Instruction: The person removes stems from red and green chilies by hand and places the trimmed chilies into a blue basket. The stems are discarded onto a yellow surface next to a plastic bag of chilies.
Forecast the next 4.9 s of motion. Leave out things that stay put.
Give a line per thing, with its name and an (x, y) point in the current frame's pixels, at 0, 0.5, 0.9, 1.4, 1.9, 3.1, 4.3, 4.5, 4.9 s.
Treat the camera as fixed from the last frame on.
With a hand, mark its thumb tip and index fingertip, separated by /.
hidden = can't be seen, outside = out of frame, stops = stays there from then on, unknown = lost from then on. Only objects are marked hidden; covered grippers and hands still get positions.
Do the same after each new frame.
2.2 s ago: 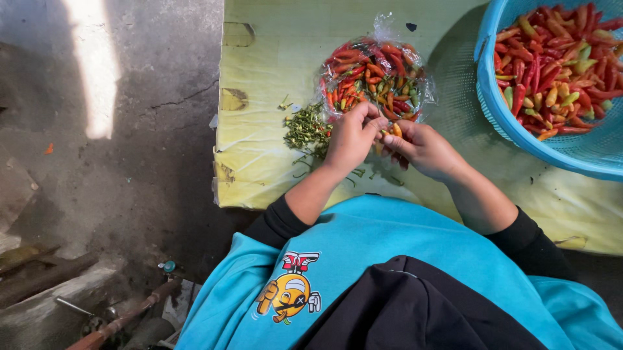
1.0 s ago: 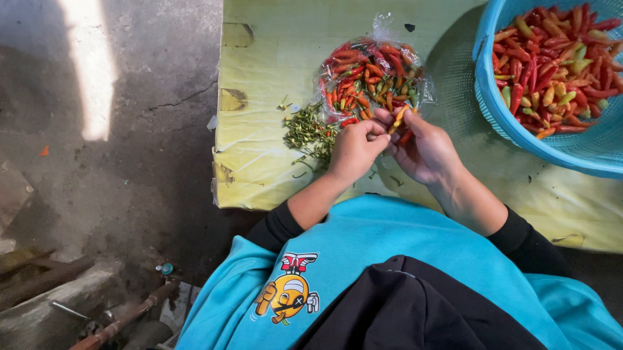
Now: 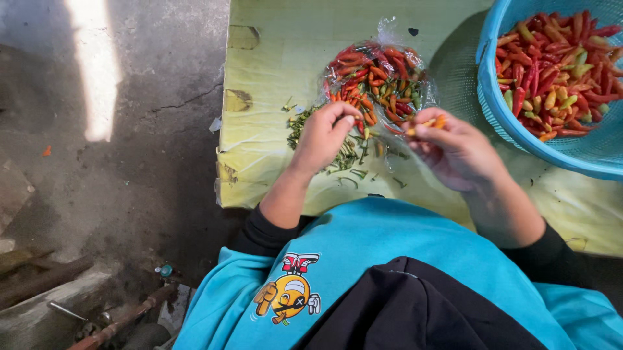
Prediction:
small bunch of red and yellow chilies: hidden hidden hidden (408, 131) (399, 129) (449, 125) hidden hidden hidden
left hand: (352, 119)/(358, 116) (372, 141)/(378, 140) (376, 144)/(378, 137) (385, 129)/(387, 124) (386, 133)/(389, 132) (370, 139)/(361, 131) (368, 40)/(365, 39) (346, 53)/(343, 36) (355, 100)/(354, 84)
right hand: (432, 125)/(430, 119) (481, 108)/(484, 101) (398, 143)/(402, 134) (415, 135)/(415, 123) (408, 137)/(405, 128) (468, 116)/(457, 118) (421, 42)/(414, 49) (418, 66)/(415, 46) (390, 107)/(381, 87)

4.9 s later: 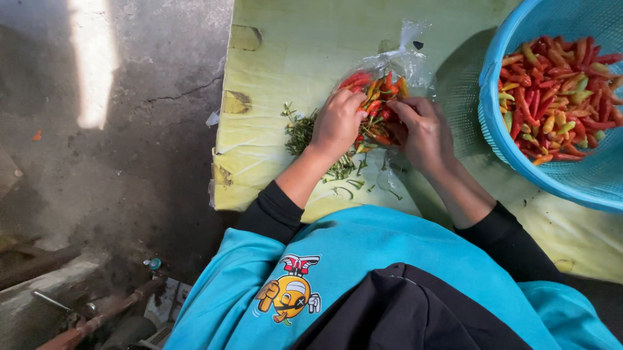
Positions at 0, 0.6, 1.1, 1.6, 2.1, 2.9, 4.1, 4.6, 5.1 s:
handful of red chilies: hidden (405, 112) (417, 121) (409, 121) (401, 120) (404, 127) (401, 126) (406, 139) (410, 141)
left hand: (364, 113)/(365, 97) (386, 121)/(385, 108) (388, 134)/(387, 130) (384, 140)/(381, 139) (384, 129)/(385, 130) (388, 129)/(386, 122) (390, 138)/(383, 138) (396, 153)/(394, 149) (384, 152)/(384, 149)
right hand: (398, 122)/(392, 102) (403, 126)/(403, 106) (405, 120)/(409, 112) (404, 123)/(408, 116) (400, 126)/(404, 121) (398, 136)/(399, 125) (412, 126)/(406, 124) (414, 126)/(404, 126) (398, 147)/(397, 140)

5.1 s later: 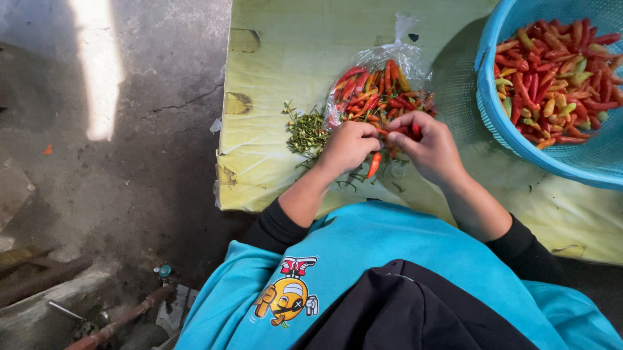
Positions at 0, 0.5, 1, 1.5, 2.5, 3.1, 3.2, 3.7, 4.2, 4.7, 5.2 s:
handful of red chilies: (404, 131) (392, 145) (413, 126) hidden hidden hidden hidden hidden hidden hidden hidden
handful of red, orange and yellow chilies: hidden hidden hidden hidden hidden hidden hidden (386, 111) (394, 115) (391, 124) (392, 140)
left hand: (379, 143)/(379, 141) (376, 118)/(370, 121) (352, 115)/(349, 120) (347, 110)/(345, 102) (365, 104)/(367, 92) (360, 101)/(357, 93) (361, 101)/(357, 93) (375, 120)/(375, 114) (384, 130)/(379, 124) (384, 122)/(384, 116) (380, 138)/(380, 134)
right hand: (392, 138)/(391, 130) (389, 135)/(388, 132) (411, 133)/(402, 127) (427, 175)/(419, 157) (420, 184)/(407, 174) (411, 194)/(403, 177) (399, 184)/(392, 170) (387, 117)/(382, 113) (389, 125)/(393, 123) (388, 134)/(390, 129) (398, 140)/(396, 136)

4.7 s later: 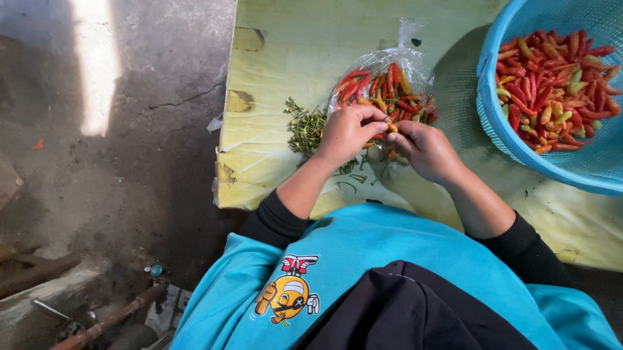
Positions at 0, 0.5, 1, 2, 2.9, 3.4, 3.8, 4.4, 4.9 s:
handful of red, orange and yellow chilies: (391, 127) (392, 144) (385, 144) (416, 120) (408, 116) (404, 121) (399, 124) (403, 127) (420, 134)
left hand: (385, 125)/(385, 120) (381, 141)/(381, 137) (379, 143)/(379, 142) (367, 120)/(367, 120) (382, 110)/(385, 103) (389, 116)/(387, 112) (389, 112)/(389, 113) (390, 113)/(388, 113) (369, 128)/(368, 124)
right hand: (389, 138)/(390, 133) (399, 143)/(396, 140) (382, 158)/(383, 151) (406, 118)/(411, 108) (400, 117)/(406, 108) (392, 128)/(399, 118) (402, 127)/(398, 126) (391, 133)/(394, 128) (406, 144)/(408, 133)

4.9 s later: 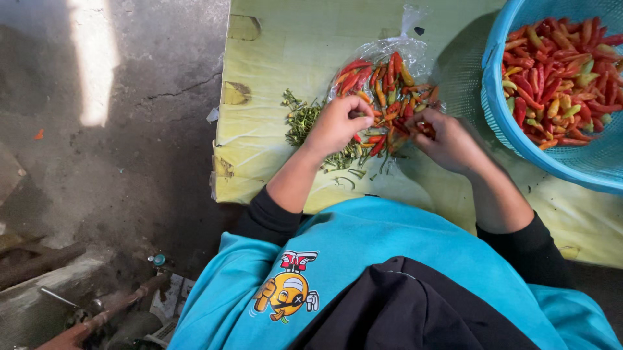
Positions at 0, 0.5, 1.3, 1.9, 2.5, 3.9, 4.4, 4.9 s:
handful of red, orange and yellow chilies: (423, 127) (420, 124) (413, 118) (416, 118) (430, 115) (396, 139) (611, 53) hidden
left hand: (371, 121)/(370, 117) (374, 149)/(369, 142) (389, 127)/(390, 117) (390, 128)/(394, 129) (393, 133)/(398, 133) (377, 133)/(378, 139) (311, 109)/(311, 96) (363, 67)/(360, 61)
right hand: (408, 138)/(411, 127) (384, 142)/(401, 133) (404, 125)/(406, 121) (403, 122)/(407, 117) (413, 114)/(421, 114) (384, 139)/(390, 131) (587, 70)/(600, 60) (384, 136)/(396, 84)

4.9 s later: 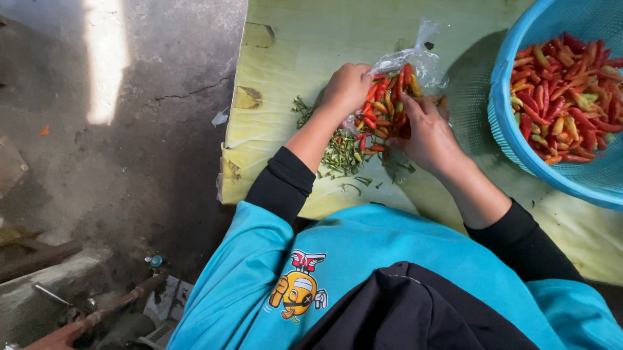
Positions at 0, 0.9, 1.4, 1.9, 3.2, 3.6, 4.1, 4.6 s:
bunch of red and orange chilies: hidden hidden (409, 99) (402, 122) (398, 144) (402, 138) (410, 135) (417, 136)
left hand: (372, 75)/(370, 70) (382, 113)/(386, 101) (392, 118)/(385, 95) (393, 109)/(396, 102) (393, 121)/(394, 124) (397, 125)/(397, 122) (393, 117)/(393, 118) (384, 119)/(383, 122)
right hand: (392, 143)/(405, 93) (403, 112)/(402, 80) (421, 113)/(418, 98) (415, 124)/(417, 120) (420, 141)/(414, 140) (400, 148)/(399, 140) (412, 132)/(412, 126) (410, 146)/(409, 135)

